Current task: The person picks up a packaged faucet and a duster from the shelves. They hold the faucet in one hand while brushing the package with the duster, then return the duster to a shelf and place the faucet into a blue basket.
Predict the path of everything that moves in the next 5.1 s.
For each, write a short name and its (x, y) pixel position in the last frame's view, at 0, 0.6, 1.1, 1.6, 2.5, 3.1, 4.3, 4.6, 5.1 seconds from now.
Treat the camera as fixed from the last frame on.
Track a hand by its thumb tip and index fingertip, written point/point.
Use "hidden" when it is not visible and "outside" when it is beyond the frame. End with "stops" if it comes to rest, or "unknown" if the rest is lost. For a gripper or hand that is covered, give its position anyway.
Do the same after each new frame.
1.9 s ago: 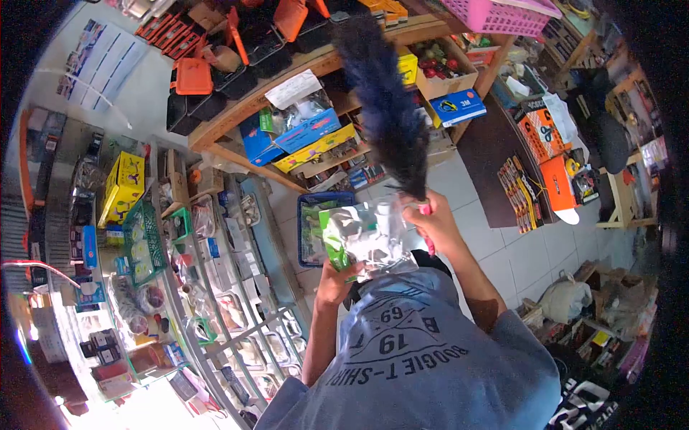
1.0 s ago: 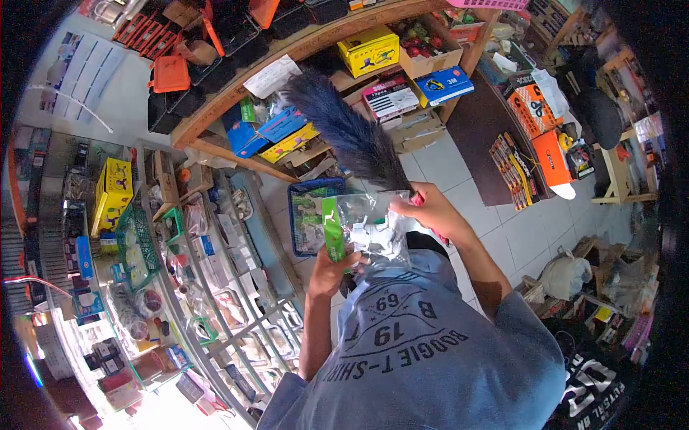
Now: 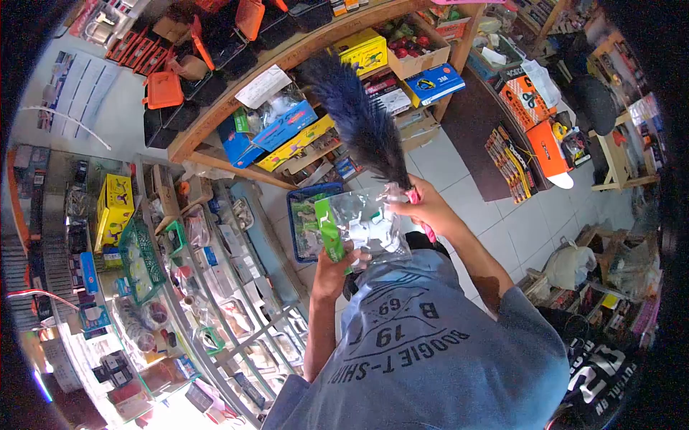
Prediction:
dark blue feather duster with pink handle: (367, 131) (370, 133) (352, 142) (323, 177) (329, 187) (331, 198) (351, 164) (338, 204) (324, 218)
bagged white faucet with green label: (362, 226) (374, 230) (368, 224) (391, 247) (388, 250) (395, 260) (292, 203) (281, 209) (272, 192)
left hand: (358, 254)/(352, 240) (375, 256)/(367, 241) (366, 255)/(363, 236) (338, 233)/(357, 221) (357, 220)/(358, 225) (367, 232)/(364, 245) (257, 221)/(273, 188) (247, 232)/(263, 193) (233, 243)/(245, 207)
right hand: (393, 209)/(389, 193) (388, 215)/(389, 203) (393, 215)/(390, 202) (389, 228)/(389, 223) (392, 234)/(397, 227) (393, 241)/(396, 237) (419, 228)/(421, 238) (401, 246)/(408, 246) (399, 245)/(394, 232)

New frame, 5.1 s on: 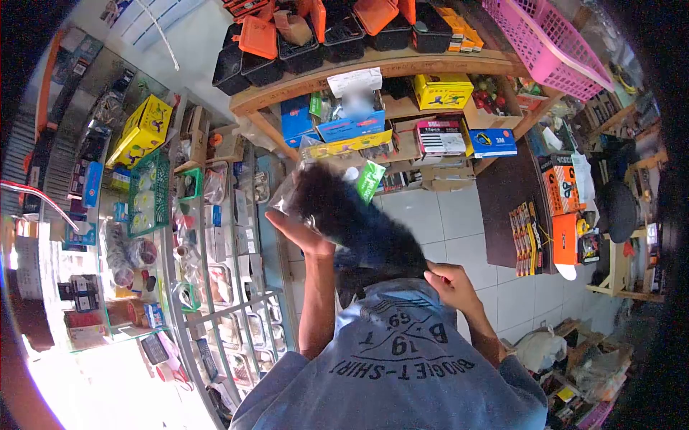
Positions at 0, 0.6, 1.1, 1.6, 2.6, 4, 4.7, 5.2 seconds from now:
dark blue feather duster with pink handle: (366, 229) (400, 207) (398, 208) (369, 228) (317, 256) (292, 252) (294, 258) (293, 246)
bagged white faucet with green label: (328, 185) (317, 194) (314, 199) (319, 197) (279, 190) (277, 201) (266, 202) (267, 198)
left hand: (268, 219)/(297, 188) (264, 211)/(300, 172) (264, 212)/(298, 179) (268, 219)/(291, 197) (272, 213)/(237, 222) (228, 226)/(243, 202) (222, 226)/(241, 199) (229, 231)/(244, 208)
right hand: (425, 279)/(423, 266) (437, 272)/(435, 260) (440, 273)/(435, 263) (426, 271)/(421, 262) (386, 279)/(385, 270) (350, 294)/(358, 291) (359, 286)/(360, 283) (359, 277)/(362, 277)

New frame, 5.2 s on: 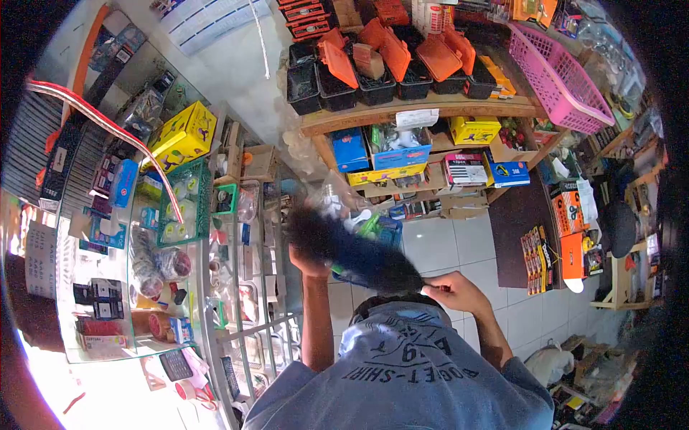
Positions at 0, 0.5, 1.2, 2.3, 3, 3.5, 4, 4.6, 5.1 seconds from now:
dark blue feather duster with pink handle: (364, 261) (370, 233) (375, 222) (365, 261) (382, 187) (415, 60) (418, 73) (416, 68) (416, 68)
bagged white faucet with green label: (336, 217) (313, 233) (315, 230) (333, 205) (331, 233) (358, 247) (349, 269) (386, 254) (425, 158)
left hand: (294, 247)/(312, 225) (293, 231)/(278, 226) (277, 235)/(294, 218) (290, 239)/(307, 221) (288, 245)/(302, 232) (315, 253)/(331, 236) (307, 265)/(328, 254) (358, 235)/(375, 234) (399, 147)/(403, 144)
right hand: (427, 287)/(425, 288) (423, 286)/(421, 285) (427, 270)/(432, 276) (432, 273)/(440, 279) (443, 244)/(450, 254) (434, 105)/(445, 77) (427, 102)/(437, 88) (401, 247)/(393, 251) (438, 166)/(438, 157)

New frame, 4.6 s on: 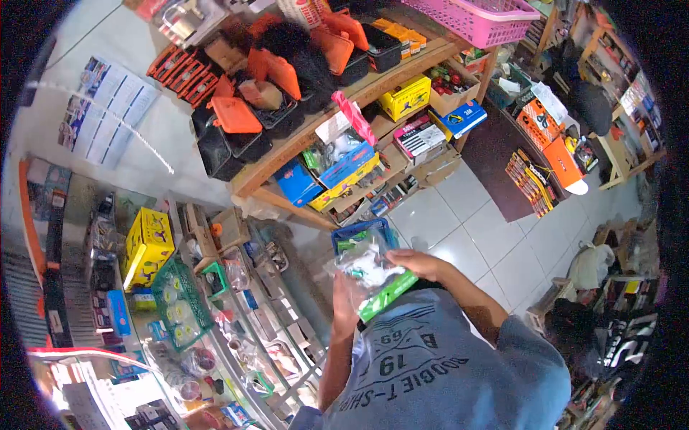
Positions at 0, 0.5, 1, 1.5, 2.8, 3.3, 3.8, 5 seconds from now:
bagged white faucet with green label: (372, 275) (362, 163) (343, 144) (341, 148) (321, 154) (332, 152) stops
left hand: (338, 269)/(355, 257) (336, 161)/(340, 154) (330, 156)/(309, 152) (334, 158)/(320, 144) (340, 155)/(332, 145) (381, 217)/(368, 196) (358, 324)/(362, 326) (364, 278)/(358, 276)
right hand: (387, 255)/(383, 260) (384, 159)/(380, 148) (351, 125)/(349, 113) (355, 136)/(355, 126) (384, 202)/(382, 199) (472, 271)/(473, 274) (456, 315)/(458, 320) (499, 325)/(499, 324)

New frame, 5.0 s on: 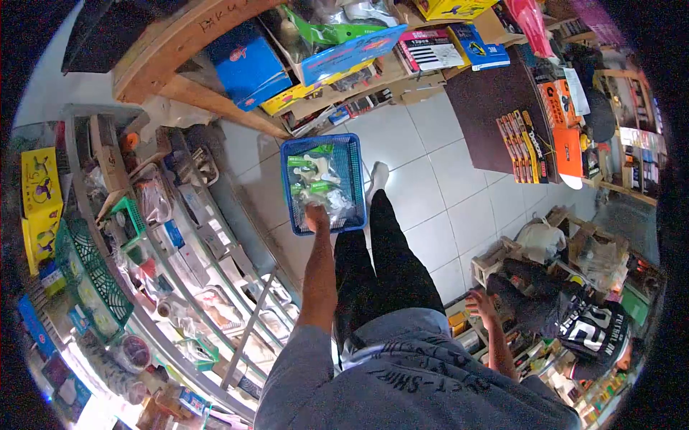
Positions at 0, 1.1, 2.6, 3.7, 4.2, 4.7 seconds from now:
dark blue feather duster with pink handle: (521, 11) (521, 11) outside (338, 203) (345, 200) (344, 174)
bagged white faucet with green label: (327, 202) (396, 239) (305, 322) (174, 277) (206, 274) (241, 330)
left hand: (316, 205)/(308, 201) (365, 230)/(371, 226) (259, 353)/(287, 297) (170, 317)/(180, 251) (206, 312)/(209, 270) (222, 352)/(243, 307)
right hand: (475, 296)/(472, 291) (472, 241)/(461, 225) unknown

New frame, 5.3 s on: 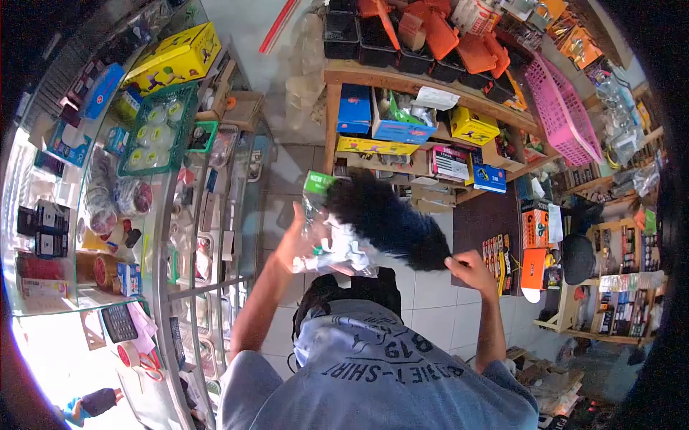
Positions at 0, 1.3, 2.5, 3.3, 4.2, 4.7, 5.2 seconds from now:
dark blue feather duster with pink handle: (394, 226) (452, 296) (383, 257) (399, 216) (401, 226) (430, 215) (432, 206)
bagged white faucet with green label: (334, 228) (419, 309) (388, 184) (404, 155) (417, 163) (390, 185) (383, 183)
left hand: (292, 201)/(352, 214) (385, 292)/(415, 291) (343, 179)/(379, 172) (359, 155)/(390, 144) (367, 172)/(406, 158) (354, 174)/(388, 169) (342, 172)/(370, 166)
right hand: (446, 261)/(458, 272) (489, 325)/(492, 333) (428, 301)/(426, 313) (436, 269)/(433, 283) (447, 270)/(446, 287) (459, 271)/(457, 290) (456, 269)/(455, 287)

